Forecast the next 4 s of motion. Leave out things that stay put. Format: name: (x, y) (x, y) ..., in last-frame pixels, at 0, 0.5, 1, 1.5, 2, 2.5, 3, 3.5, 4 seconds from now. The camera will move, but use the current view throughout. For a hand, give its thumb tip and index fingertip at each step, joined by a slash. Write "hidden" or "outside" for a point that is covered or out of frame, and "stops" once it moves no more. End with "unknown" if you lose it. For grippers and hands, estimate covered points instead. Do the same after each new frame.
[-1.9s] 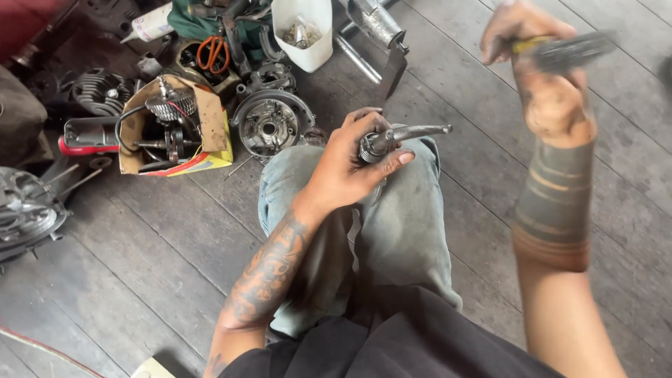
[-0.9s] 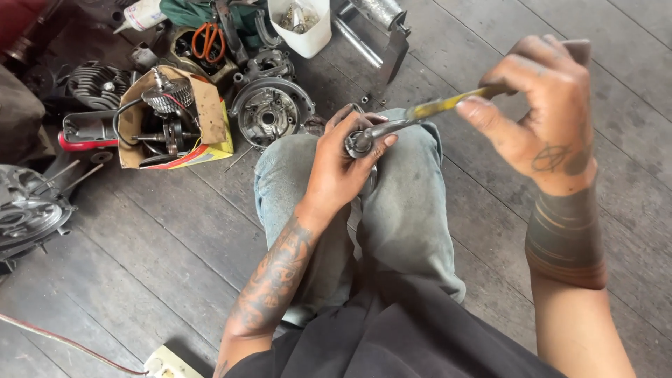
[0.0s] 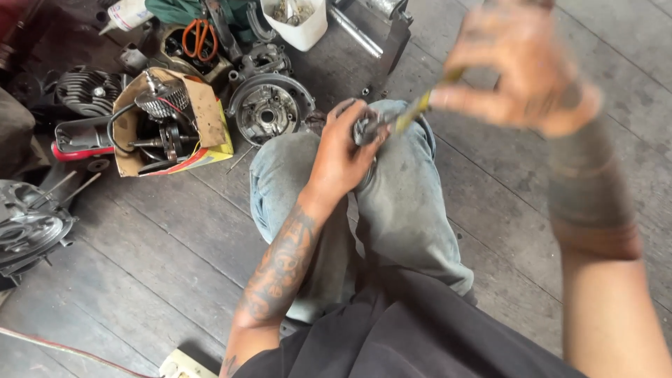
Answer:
yellow-handled wire brush: (441, 86) (432, 34) (423, 81) (417, 75) (418, 75) (419, 75) (431, 59) (449, 97) (479, 51)
metal clutch cover with spring lever: (368, 129) (369, 134) (368, 145) (366, 137) (371, 138) (364, 138) (366, 141) (360, 141) (359, 123)
left hand: (391, 133)/(376, 128) (389, 148)/(384, 130) (384, 147)/(383, 134) (384, 146)/(384, 127) (388, 147)/(386, 128) (377, 153)/(382, 127) (385, 147)/(386, 133) (383, 143)/(377, 125) (388, 137)/(379, 123)
right hand: (428, 92)/(456, 74) (422, 84)/(439, 53) (412, 88)/(425, 60) (417, 90)/(430, 61) unknown

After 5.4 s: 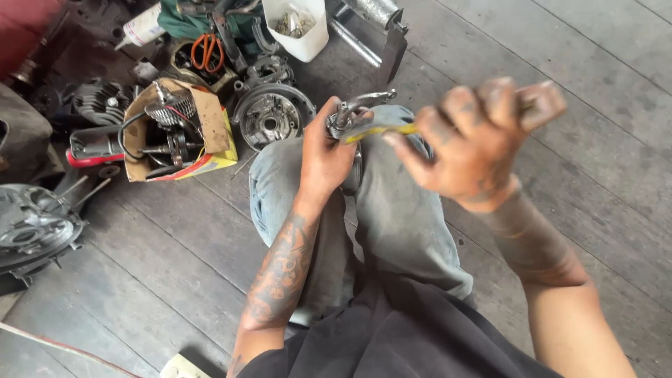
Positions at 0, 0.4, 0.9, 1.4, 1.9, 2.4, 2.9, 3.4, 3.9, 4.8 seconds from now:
yellow-handled wire brush: (420, 127) (423, 116) (414, 122) (434, 123) (456, 113) (461, 72) (448, 81) (427, 59) (410, 94) (422, 43)
metal clutch cover with spring lever: (341, 120) (348, 124) (347, 122) (349, 126) (348, 130) (356, 140) (351, 147) (354, 148) (358, 158) (365, 146)
left hand: (361, 133)/(351, 109) (371, 132)/(356, 112) (369, 133)/(352, 107) (372, 133)/(361, 117) (372, 130)/(370, 125) (386, 144)/(376, 135) (384, 147)/(371, 148) (382, 151)/(374, 144) (388, 158)/(382, 140) (389, 156)/(383, 139)
right hand: (387, 119)/(437, 116) (391, 121)/(426, 115) (379, 128)/(418, 121) (407, 112)/(445, 115) (428, 112)/(466, 114) (447, 84)/(453, 88) (432, 97)/(436, 96) (412, 95)/(413, 87) (402, 107)/(410, 92) (405, 98)/(413, 79)

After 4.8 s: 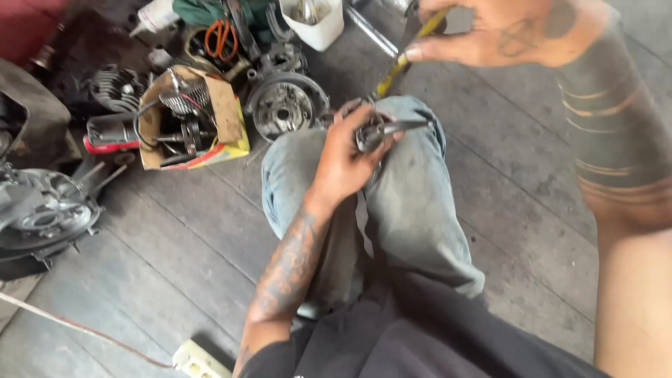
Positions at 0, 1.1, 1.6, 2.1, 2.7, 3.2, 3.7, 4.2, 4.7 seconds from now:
yellow-handled wire brush: (428, 28) (403, 104) (402, 98) (427, 46) (402, 73) (385, 120) (385, 125) (400, 103) (389, 100)
metal clutch cover with spring lever: (371, 135) (378, 148) (375, 148) (374, 161) (374, 156) (371, 166) (370, 167) (370, 158) (370, 159)
left hand: (395, 145)/(389, 128) (375, 169)/(392, 131) (379, 169)/(392, 131) (378, 172)/(379, 153) (378, 173)/(390, 133) (382, 170)/(392, 127) (381, 171)/(389, 130) stops
right hand: (411, 85)/(419, 66) (403, 122)/(414, 101) (394, 128)/(407, 103) (466, 46)/(457, 52) (398, 120)/(415, 95) (385, 127)/(401, 103) (382, 127)/(404, 101) (397, 123)/(416, 95) (388, 124)/(399, 98)

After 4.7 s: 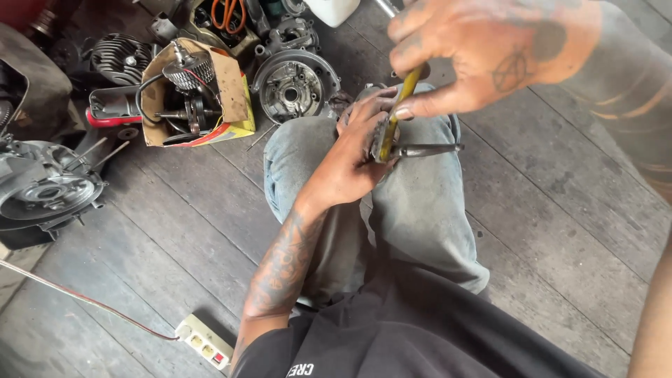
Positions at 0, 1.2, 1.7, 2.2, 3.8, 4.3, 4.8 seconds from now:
yellow-handled wire brush: (410, 84) hidden hidden hidden (434, 8) outside outside
metal clutch cover with spring lever: (380, 147) (357, 124) (377, 30) (441, 28) (389, 60) (394, 53) (389, 68)
left hand: (390, 161)/(406, 120) (383, 139)/(381, 101) outside outside (355, 92)/(344, 8) (367, 94)/outside (366, 107)/outside
right hand: (407, 113)/(422, 82) outside outside (521, 25)/(529, 31) (438, 2)/outside unknown

